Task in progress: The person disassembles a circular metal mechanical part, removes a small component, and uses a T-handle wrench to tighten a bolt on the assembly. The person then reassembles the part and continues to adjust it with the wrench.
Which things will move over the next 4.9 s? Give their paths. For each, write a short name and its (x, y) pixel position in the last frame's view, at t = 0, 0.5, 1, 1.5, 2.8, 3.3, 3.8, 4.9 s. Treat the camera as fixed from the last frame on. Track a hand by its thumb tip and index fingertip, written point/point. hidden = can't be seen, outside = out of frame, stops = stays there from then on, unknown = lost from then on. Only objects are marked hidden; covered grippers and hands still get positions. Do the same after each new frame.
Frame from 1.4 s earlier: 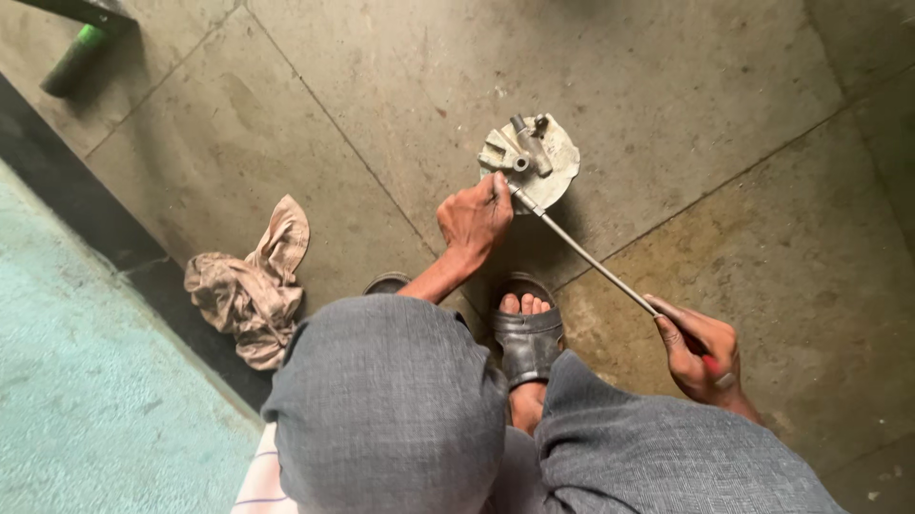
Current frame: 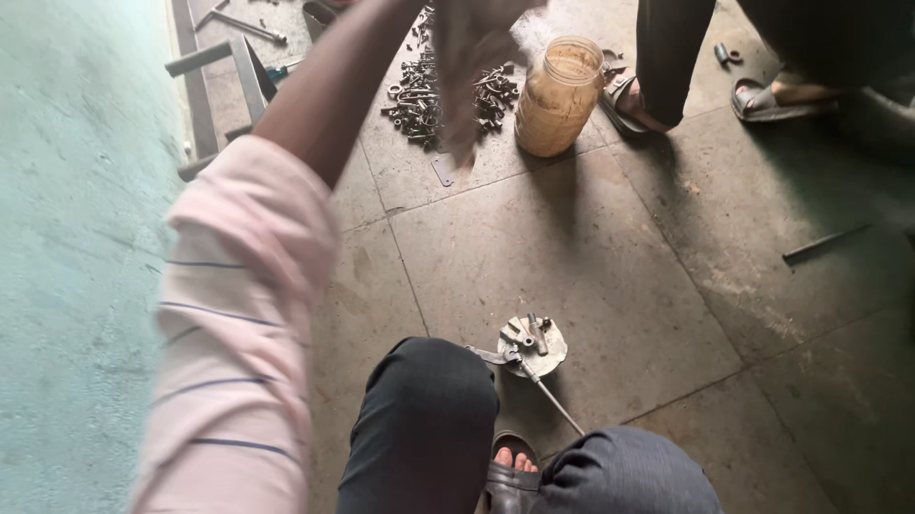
circular metal brake plate: (532, 346) (532, 346) (569, 322) (563, 335) (567, 340) (566, 337) (563, 336) (553, 331)
T-handle wrench with red grip: (558, 404) (574, 391) (661, 458) (661, 458) (661, 458) (661, 458) (661, 458) (654, 434)
small metal lever arm: (488, 356) (488, 356) (517, 354) (541, 353) (545, 353) (537, 350) (540, 350) (527, 348)
left hand: (473, 34)/(453, 21) (499, 183)/(515, 169) (519, 335)/(549, 316) (530, 371)/(539, 353) (531, 366)/(545, 357) (537, 362)/(548, 354) (542, 379)/(530, 362) (527, 344)/(535, 357)
right hand: (641, 421)/(637, 410) (646, 447)/(644, 436) (659, 489)/(667, 483) (556, 370)/(560, 354) (561, 368)/(562, 368) (560, 370)/(566, 365) (560, 365)/(566, 359) (658, 451)/(666, 441)

